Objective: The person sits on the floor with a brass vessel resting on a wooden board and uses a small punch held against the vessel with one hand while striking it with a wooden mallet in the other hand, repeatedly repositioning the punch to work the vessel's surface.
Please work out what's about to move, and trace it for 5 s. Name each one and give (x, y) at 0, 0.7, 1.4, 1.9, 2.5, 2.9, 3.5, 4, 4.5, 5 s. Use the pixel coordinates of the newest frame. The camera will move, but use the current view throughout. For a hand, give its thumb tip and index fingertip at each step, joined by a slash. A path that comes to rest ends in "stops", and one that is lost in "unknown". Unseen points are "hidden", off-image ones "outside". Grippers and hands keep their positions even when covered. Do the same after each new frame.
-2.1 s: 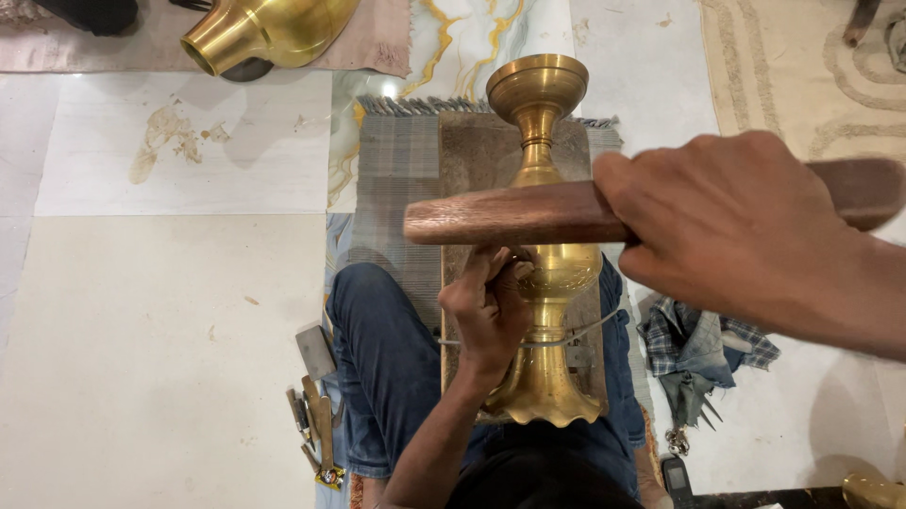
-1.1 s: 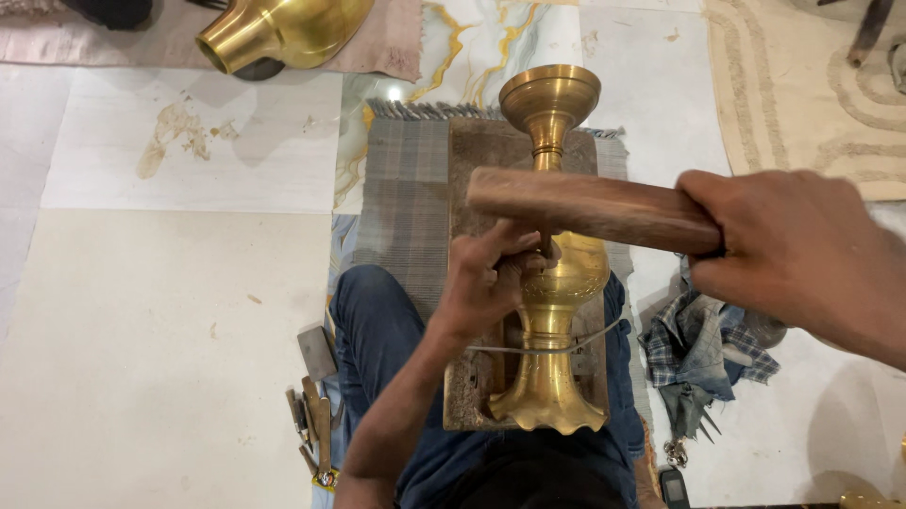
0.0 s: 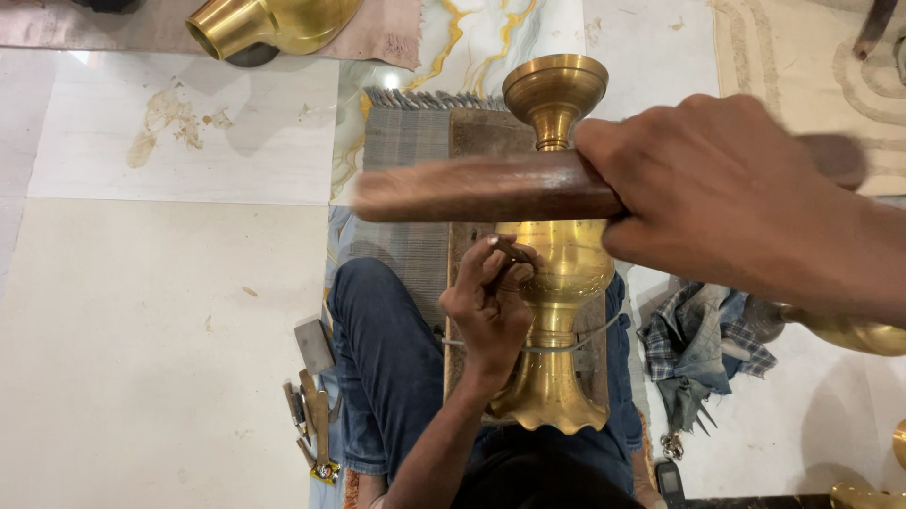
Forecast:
wooden mallet stick: (573, 184) (595, 179) (664, 245) (600, 201) (590, 201) (643, 240) (709, 337) (765, 433) (732, 378) (645, 352)
small metal punch: (512, 250) (520, 243) (523, 248) (525, 252) (511, 252) (564, 258) (584, 291) (587, 321) (564, 225) (578, 231)
left hand: (516, 255)/(511, 236) (519, 242)/(524, 222) (508, 274)/(546, 250) (510, 254)/(523, 232) (503, 253)/(492, 220) (524, 267)/(567, 244) (545, 282)/(600, 288) (543, 301)/(600, 313) (565, 227)/(581, 208) (575, 259)/(582, 217)
right hand: (639, 217)/(643, 178) (672, 207)/(661, 179) (714, 289)/(721, 258) (649, 253)/(643, 221) (663, 227)/(675, 203) (616, 300)/(629, 283) (738, 358)/(754, 342) (710, 360)/(732, 367) (663, 375)/(675, 375) (599, 364)/(613, 377)

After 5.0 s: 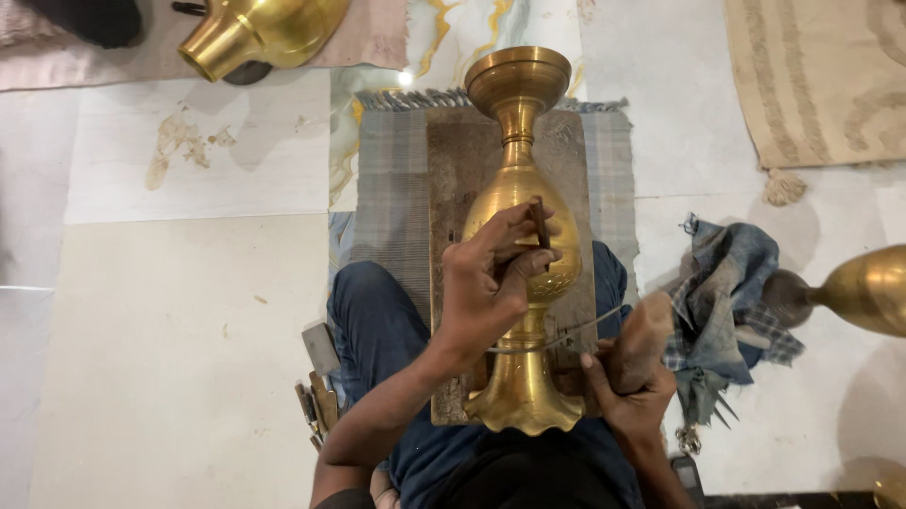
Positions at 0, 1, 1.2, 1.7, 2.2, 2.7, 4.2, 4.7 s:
wooden mallet stick: (640, 344) (641, 239) (664, 256) (725, 288) (643, 346) (620, 264) (631, 228) (637, 237)
small metal punch: (541, 226) (545, 251) (545, 255) (589, 261) (583, 275) (521, 242) (525, 260) (517, 248)
left hand: (541, 255)/(543, 211) (523, 275)/(539, 238) (521, 287)/(546, 238) (538, 289)/(593, 247) (548, 281)/(601, 272) (519, 253)/(519, 221) (520, 269)/(524, 242) (508, 256)/(516, 225)
right hand: (592, 357)/(608, 370) (720, 282)/(670, 211) (709, 294)/(696, 229) (698, 329)/(725, 277) (634, 391)/(671, 351) (639, 317)/(647, 256) (696, 279)/(622, 213) (699, 290)/(654, 219)

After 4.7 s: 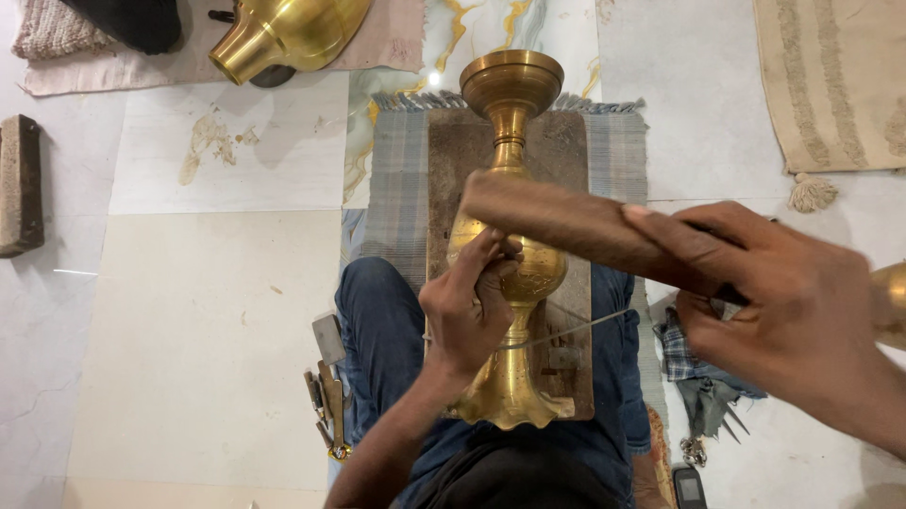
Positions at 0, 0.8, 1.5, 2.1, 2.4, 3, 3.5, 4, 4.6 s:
wooden mallet stick: (623, 238) (653, 236) (591, 226) (658, 210) (658, 257) (684, 305) (646, 358) (648, 332) (647, 276)
small metal punch: (503, 246) (516, 243) (476, 263) (522, 237) (527, 252) (553, 255) (565, 292) (540, 261) (499, 283)
left hand: (495, 254)/(501, 223) (502, 270)/(519, 228) (478, 265)/(473, 233) (501, 254)/(523, 216) (510, 285)/(538, 224) (527, 294)/(558, 245) (528, 291)/(587, 282) (505, 280)/(542, 243) (489, 284)/(504, 246)
right hand: (687, 294)/(638, 219) (712, 299)/(674, 219) (662, 263)/(575, 197) (679, 278)/(665, 188) (700, 300)/(692, 229) (689, 354)/(701, 290) (643, 404)/(672, 364) (634, 381)/(668, 339) (726, 339)/(666, 258)

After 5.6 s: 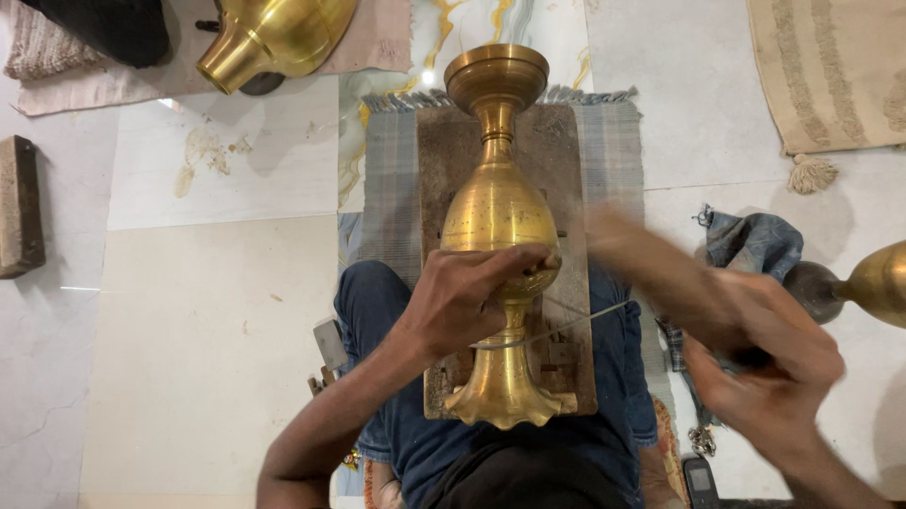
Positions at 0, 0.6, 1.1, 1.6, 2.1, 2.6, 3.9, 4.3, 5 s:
wooden mallet stick: (687, 290) (638, 347) (651, 298) (616, 282) (659, 253) (625, 257) (619, 271) (638, 261) (640, 313)
small metal punch: (541, 264) (573, 297) (514, 268) (518, 261) (522, 254) hidden hidden hidden (476, 234)
left hand: (511, 291)/(543, 255) (517, 279)/(573, 283) (494, 283)/(519, 254) (490, 280)/(493, 273) (497, 287)/(520, 235) (494, 294)/(494, 240) (500, 293)/(504, 280) (515, 288)/(519, 256) (486, 252)/(488, 213)
right hand: (692, 326)/(704, 264) (634, 396)/(669, 351) (686, 338)/(687, 294) (684, 318)/(646, 269) (706, 302)/(691, 227) (723, 304)/(667, 249) (690, 324)/(624, 253) (726, 329)/(668, 251) (595, 346)/(640, 302)

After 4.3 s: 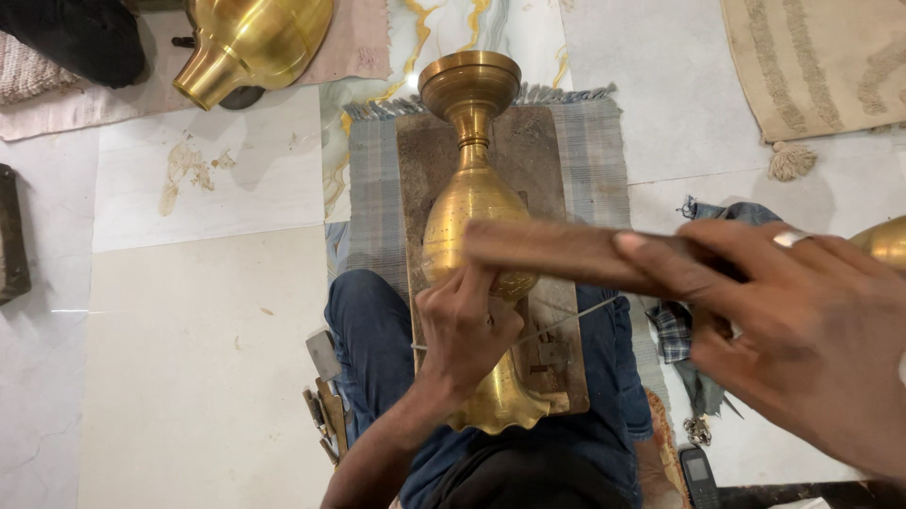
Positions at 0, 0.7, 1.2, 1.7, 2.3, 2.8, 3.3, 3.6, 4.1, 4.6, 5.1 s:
wooden mallet stick: (616, 260) (624, 310) (602, 271) (651, 295) (625, 321) (660, 317) (688, 360) (626, 400) (623, 381) (612, 374) (715, 360)
small metal punch: hidden (455, 241) (495, 250) (526, 259) (534, 264) (530, 267) (413, 257) (417, 342) (458, 382) (452, 382) (549, 255)
brass vase with scalloped rim: (478, 223) (478, 223) (478, 223) (478, 223) (478, 223) (478, 223) (478, 223) (478, 223) (473, 253) (474, 243) (476, 225)
left hand: (498, 291)/(499, 261) (467, 258)/(466, 220) (490, 281)/(494, 234) (498, 296)/(523, 252) (509, 281)/(542, 259) (493, 283)/(544, 260) (415, 267)/(401, 239) (434, 355)/(420, 330) (473, 395)/(466, 371) (475, 405)/(483, 387) (524, 276)/(570, 242)
right hand: (704, 322)/(643, 249) (582, 345)/(624, 299) (608, 330)/(631, 257) (649, 345)/(678, 276) (631, 380)/(650, 321) (657, 353)/(685, 315) (679, 355)/(726, 250) (624, 403)/(572, 349) (634, 381)/(585, 330) (595, 376)/(590, 346) (622, 380)/(638, 356)

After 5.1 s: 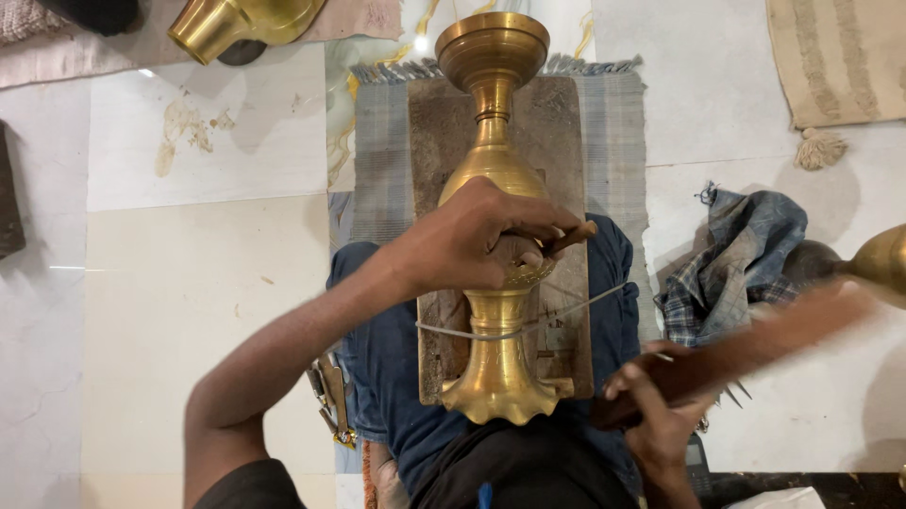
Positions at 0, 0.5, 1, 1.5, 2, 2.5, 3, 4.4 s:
wooden mallet stick: (729, 353) (627, 322) (627, 343) (712, 340) (658, 267) (619, 249) (619, 288) (662, 352)
small metal punch: (569, 239) (577, 276) (571, 292) (572, 275) (553, 251) (554, 246) (555, 240) (562, 306)
left hand: (540, 259)/(593, 226) (544, 265)/(596, 267) (545, 274)/(587, 287) (509, 263)/(582, 260) (503, 269)/(546, 241) (488, 267)/(501, 248) (505, 265)/(560, 220) (537, 285)/(576, 300)
right hand: (630, 369)/(649, 345) (597, 377)/(610, 363) (606, 358)/(623, 352) (622, 348)/(634, 340) (666, 308)/(670, 279) (674, 303)/(692, 263) (569, 330)/(583, 323) (592, 335)/(607, 332)

